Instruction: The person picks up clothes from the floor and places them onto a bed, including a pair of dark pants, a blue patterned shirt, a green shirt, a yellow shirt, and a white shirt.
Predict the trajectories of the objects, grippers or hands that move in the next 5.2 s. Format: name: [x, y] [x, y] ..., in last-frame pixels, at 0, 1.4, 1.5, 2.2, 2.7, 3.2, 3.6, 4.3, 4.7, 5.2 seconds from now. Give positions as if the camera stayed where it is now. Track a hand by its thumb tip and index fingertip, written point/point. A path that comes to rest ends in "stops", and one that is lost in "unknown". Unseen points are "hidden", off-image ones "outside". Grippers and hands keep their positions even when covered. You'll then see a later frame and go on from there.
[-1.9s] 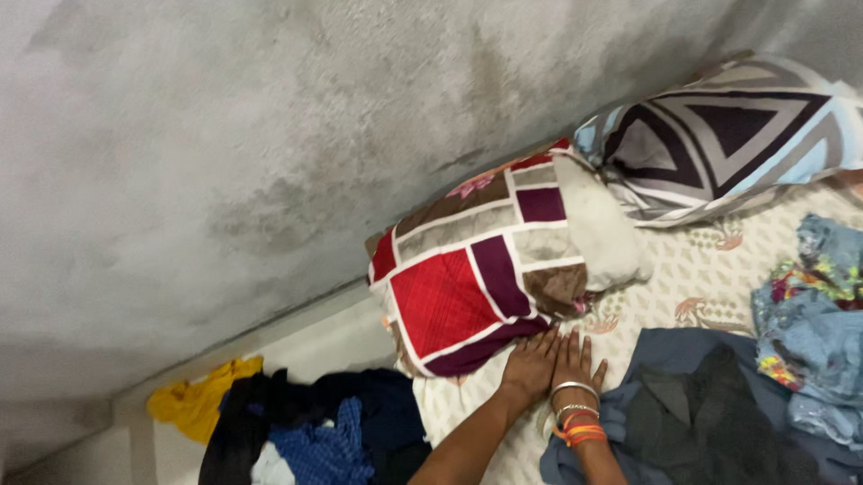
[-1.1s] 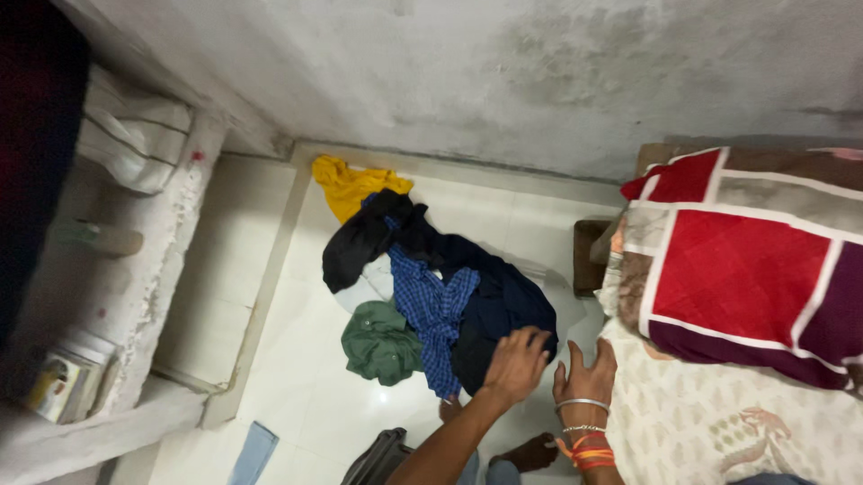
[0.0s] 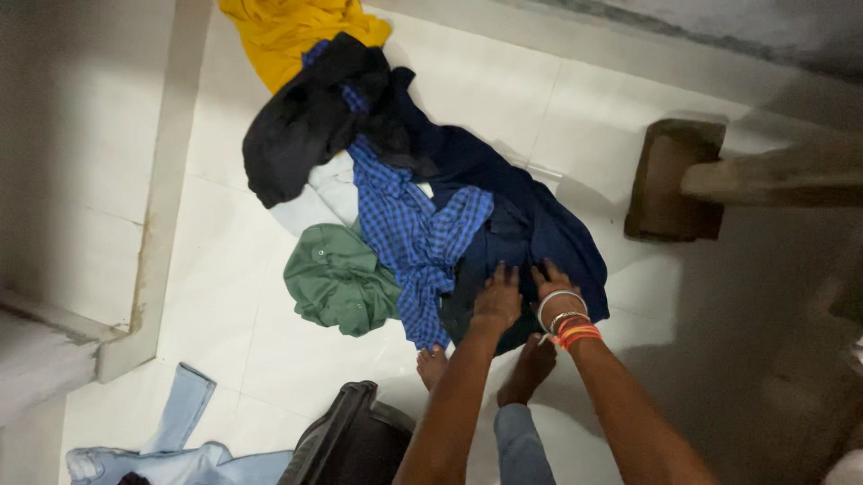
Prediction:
navy blue garment: [533, 236] [506, 276] [513, 292] [502, 332] [503, 346] [646, 395] outside outside outside outside
left hand: [519, 299]/[513, 268] [477, 288]/[469, 277] [455, 260]/[435, 251] [451, 337]/[422, 342] [504, 331]/[499, 300] outside/[812, 396] outside unknown
right hand: [537, 307]/[536, 268] [553, 307]/[546, 295] [543, 326]/[541, 310] [530, 335]/[527, 287] [546, 388]/[580, 332] [715, 454]/[769, 429] outside outside outside outside

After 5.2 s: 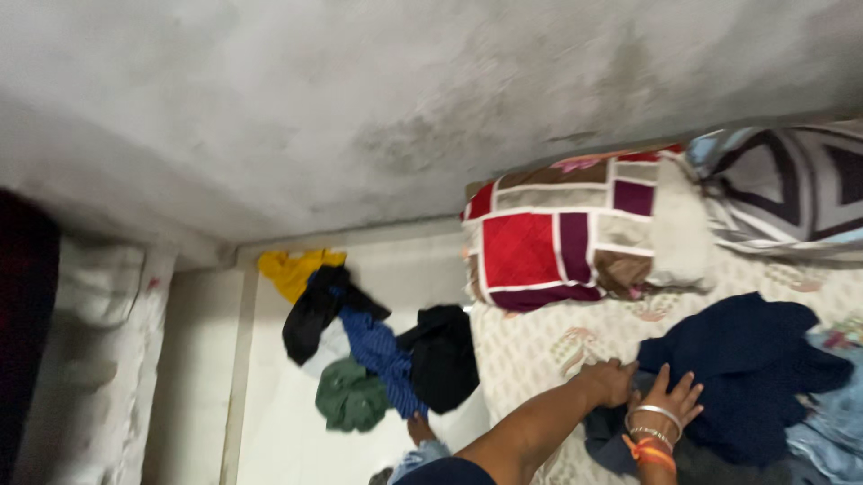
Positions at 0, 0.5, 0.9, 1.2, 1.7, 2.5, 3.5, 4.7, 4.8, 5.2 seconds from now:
black pants: [442, 357] [442, 357] [442, 357] [442, 357] [442, 357] [442, 357] [447, 345] [437, 383] [433, 384] [415, 358]
left hand: [637, 395]/[634, 363] [599, 366]/[604, 340] [598, 362]/[606, 332] [571, 359]/[577, 344] [462, 382]/[463, 382] [436, 368]/[435, 361] [442, 378]/[434, 359] [421, 395]/[425, 397] [418, 398]/[406, 410] [398, 368]/[384, 353]
right hand: [633, 390]/[668, 358] [595, 360]/[607, 325] [598, 353]/[612, 325] [573, 366]/[578, 336] [469, 395]/[466, 378] [443, 376]/[435, 355] [450, 371]/[455, 358] [419, 372]/[436, 366] [420, 371]/[440, 357] [406, 390]/[425, 385]

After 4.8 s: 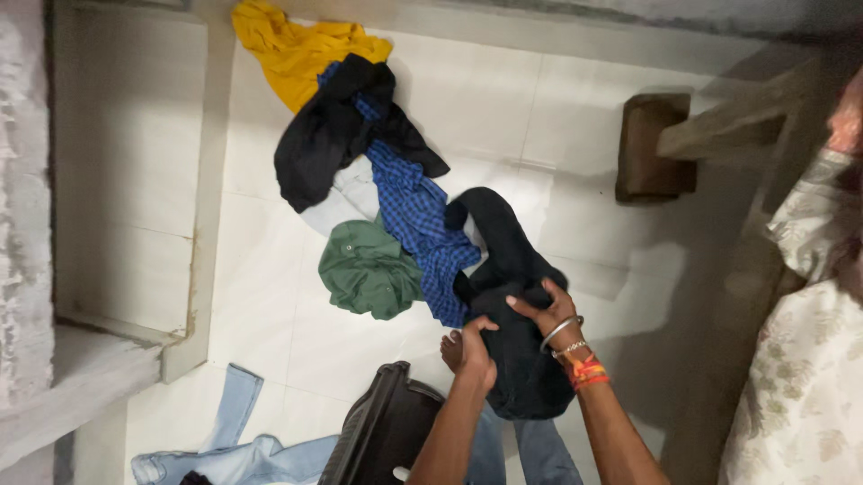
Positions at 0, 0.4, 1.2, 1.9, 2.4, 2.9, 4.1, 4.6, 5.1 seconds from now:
black pants: [519, 317] [527, 294] [560, 379] outside outside hidden hidden hidden outside
left hand: [487, 326]/[458, 327] [489, 300]/[464, 262] [507, 339]/[508, 307] outside/[738, 427] unknown
right hand: [510, 298]/[541, 280] [499, 343]/[537, 348] [575, 477]/[562, 415] outside unknown

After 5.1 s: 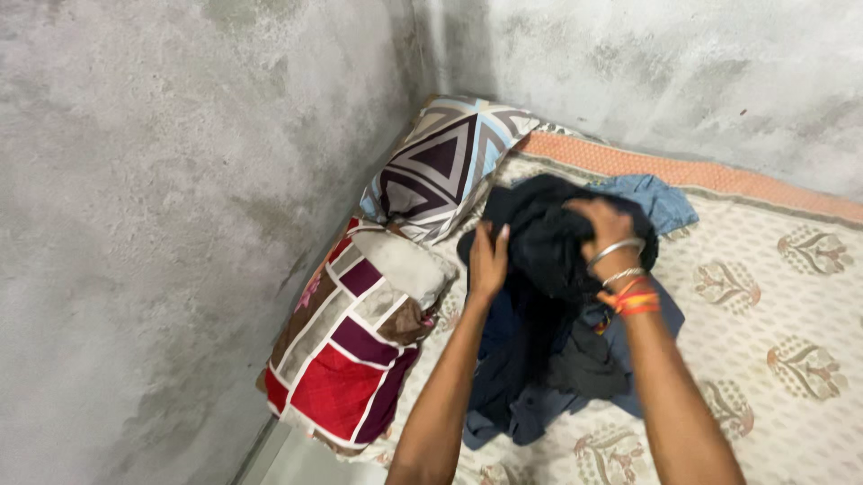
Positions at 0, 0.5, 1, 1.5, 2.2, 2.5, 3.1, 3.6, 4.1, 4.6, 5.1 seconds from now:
black pants: [556, 256] [534, 299] [533, 305] [529, 309] [530, 313] [532, 315] [519, 313] [519, 313] hidden hidden hidden
left hand: [505, 229]/[488, 221] [490, 304]/[485, 311] [482, 298]/[469, 291] [478, 309]/[464, 308] [480, 337]/[465, 324] [469, 331]/[464, 318] [484, 382]/[470, 351] outside/[372, 482] outside outside outside
right hand: [588, 235]/[569, 205] [565, 305]/[545, 289] [542, 346]/[545, 302] [561, 344]/[548, 326] [556, 354]/[551, 333] [552, 353]/[548, 327] [511, 389]/[502, 349] outside/[386, 473] outside outside outside

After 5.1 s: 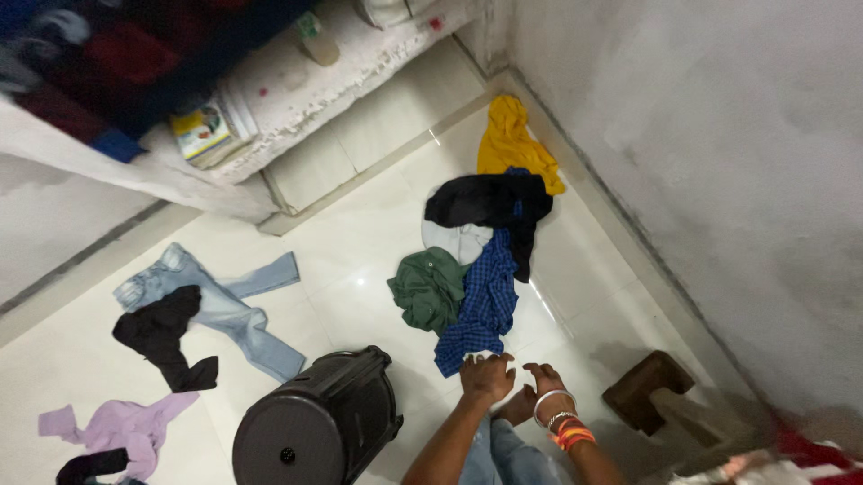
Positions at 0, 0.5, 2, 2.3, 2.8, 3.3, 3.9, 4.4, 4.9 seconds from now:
blue checked shirt: [485, 303] [485, 303] [488, 291] [489, 288] [490, 289] [495, 290] [541, 311] [561, 334] [566, 346]
left hand: [514, 372]/[510, 358] [500, 328]/[497, 318] [496, 320]/[483, 317] [497, 323]/[488, 318] [481, 306]/[479, 320] [509, 323]/[500, 322] [553, 318]/[546, 293] [517, 321]/[529, 297] [530, 316]/[544, 299]
right hand: [529, 387]/[524, 363] [511, 342]/[509, 325] [498, 330]/[502, 318] [495, 336]/[501, 330] [508, 331]/[507, 311] [524, 339]/[519, 298] [564, 320]/[565, 296] [579, 321]/[592, 312] [605, 334]/[614, 308]

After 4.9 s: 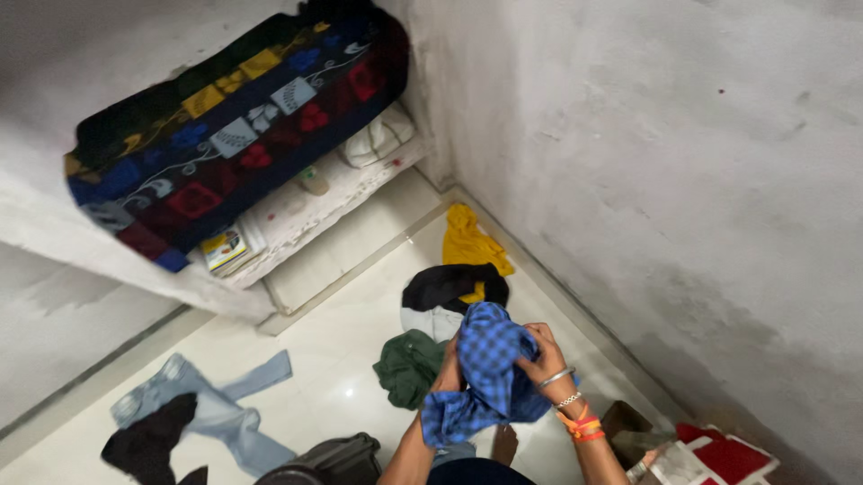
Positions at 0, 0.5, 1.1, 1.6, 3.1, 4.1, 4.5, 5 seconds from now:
blue checked shirt: [489, 364] [556, 349] [654, 463] outside outside outside outside outside
left hand: [462, 344]/[475, 336] [547, 324]/[547, 294] [684, 444]/[698, 430] outside outside outside outside outside
right hand: [513, 352]/[514, 333] [580, 356]/[589, 352] [608, 482]/outside outside outside outside outside outside

